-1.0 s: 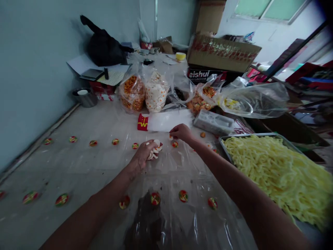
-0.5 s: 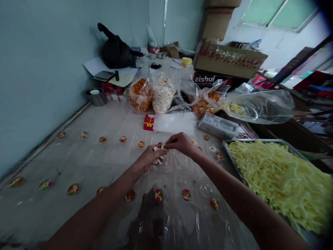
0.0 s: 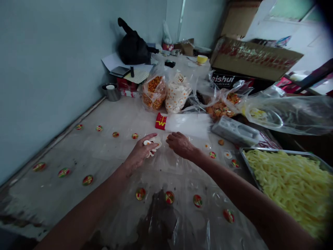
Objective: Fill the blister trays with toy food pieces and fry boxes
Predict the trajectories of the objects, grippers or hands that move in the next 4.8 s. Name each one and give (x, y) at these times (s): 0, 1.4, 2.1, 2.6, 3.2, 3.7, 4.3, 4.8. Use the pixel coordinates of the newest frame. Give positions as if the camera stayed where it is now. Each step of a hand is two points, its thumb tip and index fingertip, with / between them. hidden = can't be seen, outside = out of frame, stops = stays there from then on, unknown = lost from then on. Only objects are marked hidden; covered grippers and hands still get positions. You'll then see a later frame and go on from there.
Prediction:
handful of white toy fried eggs: (150, 148) (116, 153) (113, 157) (97, 154) (79, 153) (73, 152) (68, 152) (69, 153)
toy fried egg: hidden hidden (109, 147) (114, 129) hidden hidden hidden hidden
toy fried egg: hidden hidden hidden hidden (99, 140) (102, 126) (94, 125) hidden
left hand: (160, 144)/(157, 134) (118, 142)/(124, 142) (115, 148)/(114, 135) (100, 144)/(100, 148) (89, 144)/(87, 144) unknown
right hand: (170, 144)/(168, 145) (134, 132)/(135, 133) (109, 146)/(117, 147) (118, 131)/(118, 130) (99, 141)/(100, 136) (104, 127)/(102, 126) (94, 128)/(92, 128) (74, 129)/(79, 129)

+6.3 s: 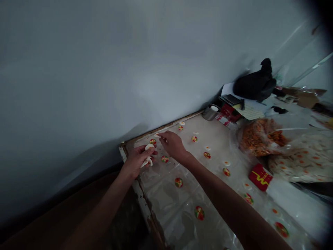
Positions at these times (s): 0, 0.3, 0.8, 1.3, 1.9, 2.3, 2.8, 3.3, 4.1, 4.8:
handful of white toy fried eggs: (148, 156) (158, 166) (152, 165) (159, 168) (165, 167) (177, 175) (192, 188) (197, 193) (173, 185) (172, 185)
toy fried egg: hidden (161, 154) (176, 154) (173, 152) (170, 150) stops
toy fried egg: hidden hidden hidden (164, 157) (172, 162) (177, 165) (184, 169) stops
toy fried egg: hidden hidden hidden hidden hidden (179, 170) (194, 178) (197, 182) (190, 180) (190, 180)
left hand: (156, 148)/(155, 150) (172, 157)/(166, 161) (160, 158)/(158, 156) (168, 158)/(163, 158) (166, 161)/(168, 156) (181, 170)/(180, 161) (207, 186)/(198, 179) (213, 188)/(204, 188) (184, 178)/(177, 174) (179, 184)/(176, 176)
right hand: (160, 140)/(156, 140) (164, 153)/(162, 153) (175, 153)/(176, 149) (166, 151)/(170, 153) (187, 177)/(183, 178) (187, 177)/(187, 174) (203, 181)/(201, 177) (212, 185)/(210, 183) (201, 194)/(207, 192) (209, 185)/(203, 185)

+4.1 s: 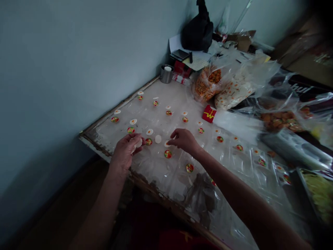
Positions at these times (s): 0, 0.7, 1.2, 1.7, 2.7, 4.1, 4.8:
handful of white toy fried eggs: (137, 144) (136, 144) (177, 150) (202, 162) (229, 177) (238, 174) (241, 177)
toy fried egg: (168, 144) (168, 144) (188, 154) (190, 155) (195, 157) stops
toy fried egg: hidden hidden hidden hidden (234, 177) hidden (247, 183)
left hand: (142, 135)/(139, 136) (141, 141)/(138, 137) (182, 148)/(177, 145) (214, 157)/(207, 152) (238, 173)/(227, 163) (247, 178)/(233, 169) (256, 182)/(241, 173)
right hand: (166, 143)/(170, 139) (168, 133)/(164, 135) (193, 159)/(189, 159) (218, 159)/(215, 156) (236, 182)/(232, 174) (243, 190)/(243, 188) (246, 177)/(244, 176)

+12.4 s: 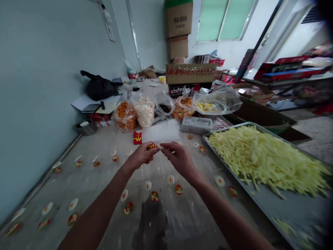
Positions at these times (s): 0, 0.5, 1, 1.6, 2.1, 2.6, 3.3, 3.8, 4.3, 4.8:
handful of orange toy food pieces: (151, 147) (172, 171) (188, 164) (182, 166) (182, 163) (179, 176) (171, 171) (161, 169) (160, 169) (160, 178)
orange toy food piece: hidden hidden (191, 160) (202, 152) stops
orange toy food piece: hidden hidden hidden hidden hidden (186, 165) (182, 156) (182, 152) (178, 148) hidden
left hand: (162, 149)/(157, 151) (177, 171)/(174, 171) (198, 164)/(196, 156) (191, 163)/(191, 164) (190, 162)/(191, 162) (190, 169)/(190, 173) (175, 164)/(178, 170) (168, 161)/(172, 161) (166, 159)/(170, 160) (168, 165)/(167, 176)
right hand: (162, 149)/(158, 146) (173, 168)/(170, 166) (193, 158)/(194, 160) (204, 152)/(200, 152) (196, 150)/(196, 149) (186, 163)/(187, 164) (184, 157)/(182, 156) (183, 151)/(182, 153) (175, 149)/(176, 152) (169, 171)/(161, 166)

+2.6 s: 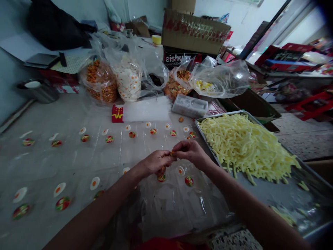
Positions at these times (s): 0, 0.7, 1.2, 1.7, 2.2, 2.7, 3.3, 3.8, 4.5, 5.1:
handful of orange toy food pieces: (162, 165) (153, 160) (142, 156) (140, 157) (139, 169) (112, 155) (101, 163) (88, 167) (83, 168) (57, 175)
orange toy food piece: (172, 153) (169, 143) (169, 136) (165, 132) hidden hidden hidden hidden hidden hidden
left hand: (177, 159)/(175, 162) (159, 151)/(161, 158) (151, 148)/(156, 148) (149, 146)/(154, 146) (150, 154)/(148, 166) (113, 145)/(119, 144) (111, 150)/(113, 148) (100, 157)/(102, 155) (91, 159)/(94, 152) (63, 165)/(69, 157)
right hand: (173, 152)/(174, 152) (171, 145)/(168, 143) (170, 136)/(169, 138) (162, 134)/(162, 136) (151, 160)/(141, 153) (146, 137)/(147, 138) (116, 152)/(117, 145) (123, 140)/(126, 136) (124, 139)/(126, 137) (129, 139)/(127, 138)

